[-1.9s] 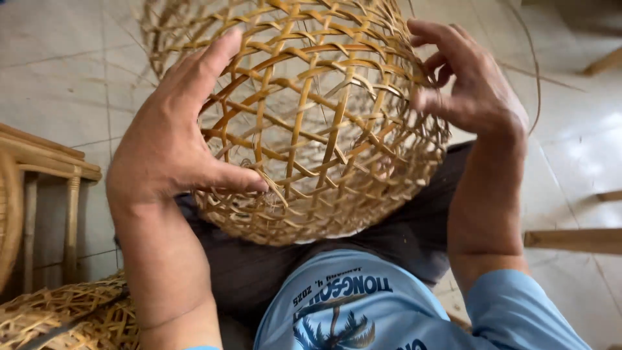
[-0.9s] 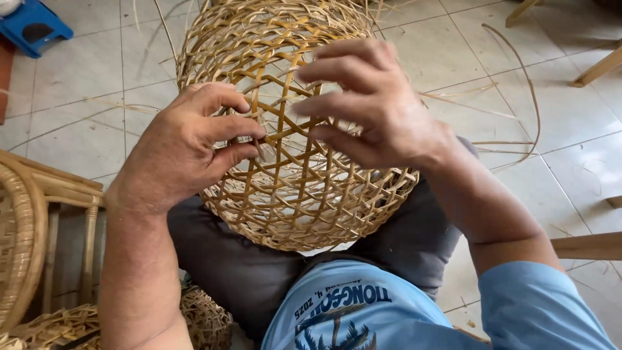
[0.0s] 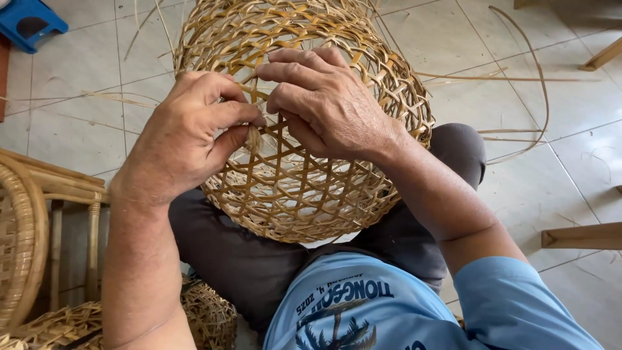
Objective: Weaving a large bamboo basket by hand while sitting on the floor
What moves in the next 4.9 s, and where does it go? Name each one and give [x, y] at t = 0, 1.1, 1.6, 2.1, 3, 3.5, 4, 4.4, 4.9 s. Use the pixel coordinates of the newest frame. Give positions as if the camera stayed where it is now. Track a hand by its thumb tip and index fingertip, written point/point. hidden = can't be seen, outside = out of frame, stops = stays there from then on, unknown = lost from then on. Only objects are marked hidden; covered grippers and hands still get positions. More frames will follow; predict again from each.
left hand: [251, 133]/[259, 121] [254, 130]/[239, 128] [253, 132]/[258, 113] [255, 117]/[264, 108] [272, 132]/[265, 122] [272, 117]/[263, 114] [269, 125]/[258, 118] [258, 133]/[261, 124] [238, 125]/[238, 120]
right hand: [290, 119]/[279, 108] [295, 128]/[265, 109] [272, 123]/[271, 109] [282, 135]/[282, 114] [269, 132]/[276, 119] [266, 118]/[271, 115] [270, 121]/[270, 114] [273, 126]/[278, 123] [277, 124]/[275, 115]

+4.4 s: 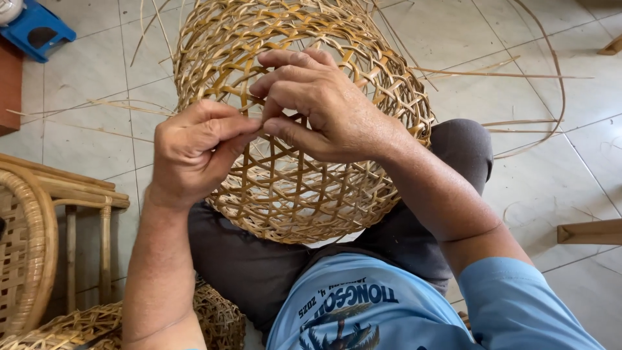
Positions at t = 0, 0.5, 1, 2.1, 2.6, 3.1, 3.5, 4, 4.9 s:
left hand: [255, 134]/[258, 125] [236, 126]/[234, 122] [231, 127]/[230, 132] [249, 132]/[238, 136] [247, 130]/[244, 121] [260, 131]/[241, 100] [258, 142]/[250, 139] [252, 136]/[250, 121] [266, 153]/[258, 161]
right hand: [269, 127]/[273, 123] [272, 125]/[270, 116] [271, 134]/[267, 124] [266, 130]/[264, 121] [269, 132]/[263, 121] [282, 142]/[268, 120] [284, 137]/[276, 122] [284, 139]/[265, 115] [284, 145]/[271, 123]

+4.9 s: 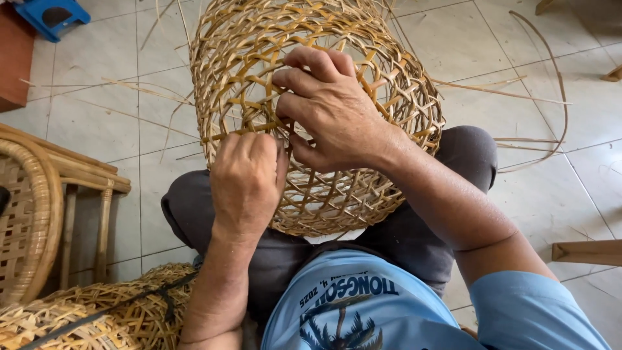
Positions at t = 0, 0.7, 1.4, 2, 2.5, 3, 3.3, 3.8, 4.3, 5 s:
large open-weave bamboo basket: [315, 113] [308, 114] [311, 113] [311, 116] [311, 114] [309, 99] [294, 89] [295, 94] [300, 108] [293, 108]
left hand: [277, 146]/[270, 153] [259, 138]/[257, 136] [266, 138]/[264, 122] [268, 130]/[277, 125] [277, 145]/[279, 141] [168, 137]/[148, 106] [172, 137]/[159, 102] [233, 142]/[203, 111] [286, 175]/[256, 149] [290, 194]/[259, 170]
right hand: [297, 138]/[287, 116] [299, 134]/[289, 117] [287, 129]/[284, 116] [301, 132]/[287, 121] [301, 137]/[285, 125] [316, 193]/[297, 170] [330, 253]/[312, 234] [358, 240]/[354, 215] [347, 154]/[369, 95] [331, 137]/[347, 99]

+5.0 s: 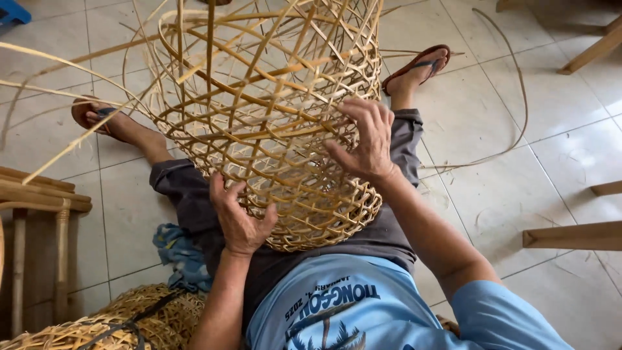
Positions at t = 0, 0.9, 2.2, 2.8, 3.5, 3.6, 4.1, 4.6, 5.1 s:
large open-weave bamboo basket: [277, 119] [278, 115] [281, 111] [285, 111] [288, 108] [286, 109] [290, 107] [277, 112] [279, 112]
left hand: [278, 206]/[244, 183] [295, 120]/[237, 63] [282, 123]/[249, 74] [272, 126]/[234, 82] [304, 124]/[274, 72] [308, 119]/[280, 49] [312, 109]/[288, 56] [307, 102]/[283, 55] [292, 96]/[261, 44]
right hand: [318, 147]/[332, 109] [261, 103]/[272, 58] [270, 112]/[264, 73] [315, 94]/[326, 44] [296, 90]/[317, 50] [297, 88]/[319, 53] [290, 52]/[323, 68] [303, 48]/[326, 74] [311, 84]/[316, 45]

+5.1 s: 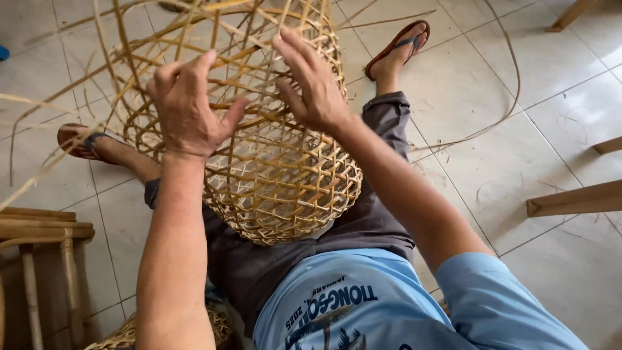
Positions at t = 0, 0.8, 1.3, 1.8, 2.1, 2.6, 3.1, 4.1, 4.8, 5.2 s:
large open-weave bamboo basket: [248, 115] [251, 116] [248, 115] [261, 114] [254, 114] [251, 115] [244, 112] [247, 110] [242, 112] [232, 105]
left hand: [256, 97]/[216, 50] [272, 130]/[234, 76] [275, 129]/[235, 74] [240, 152]/[200, 118] [231, 150]/[167, 115] [250, 154]/[200, 129] [268, 107]/[229, 88] [281, 107]/[244, 84] [272, 120]/[267, 104] [241, 120]/[202, 92]
right hand: [276, 82]/[274, 43] [272, 144]/[264, 61] [267, 141]/[271, 66] [292, 126]/[297, 53] [290, 124]/[296, 93] [316, 123]/[330, 80] [331, 93]/[346, 63] [337, 160]/[348, 127] [335, 160]/[344, 132] [324, 155]/[341, 123]

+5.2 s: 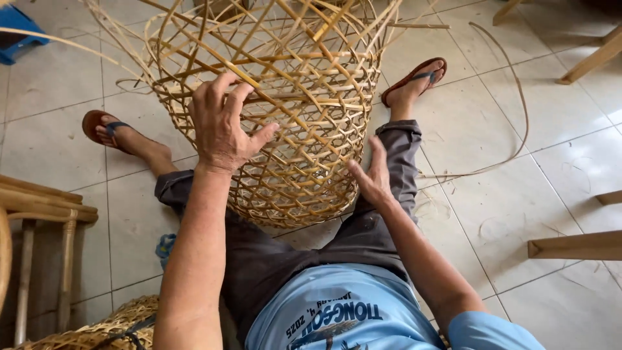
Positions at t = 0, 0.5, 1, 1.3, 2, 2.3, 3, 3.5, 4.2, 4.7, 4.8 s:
large open-weave bamboo basket: [274, 105] [270, 105] [266, 109] [265, 100] [269, 107] [268, 116] [265, 114] [270, 108] [275, 107] [272, 112] [273, 113]
left hand: [280, 119]/[251, 89] [282, 129]/[256, 78] [292, 122]/[270, 71] [287, 116]/[269, 70] [258, 107]/[235, 55] [267, 119]/[245, 57] [267, 117]/[252, 55] [256, 126]/[221, 89] [274, 117]/[249, 95] stops
right hand: [347, 164]/[366, 137] [283, 96]/[294, 62] [284, 101]/[285, 72] [281, 97]/[283, 67] [286, 94]/[290, 63] [283, 95]/[289, 65] [299, 91]/[303, 59] [313, 93]/[317, 62] [287, 126]/[300, 71] [267, 139]/[286, 82] [263, 137]/[288, 83]

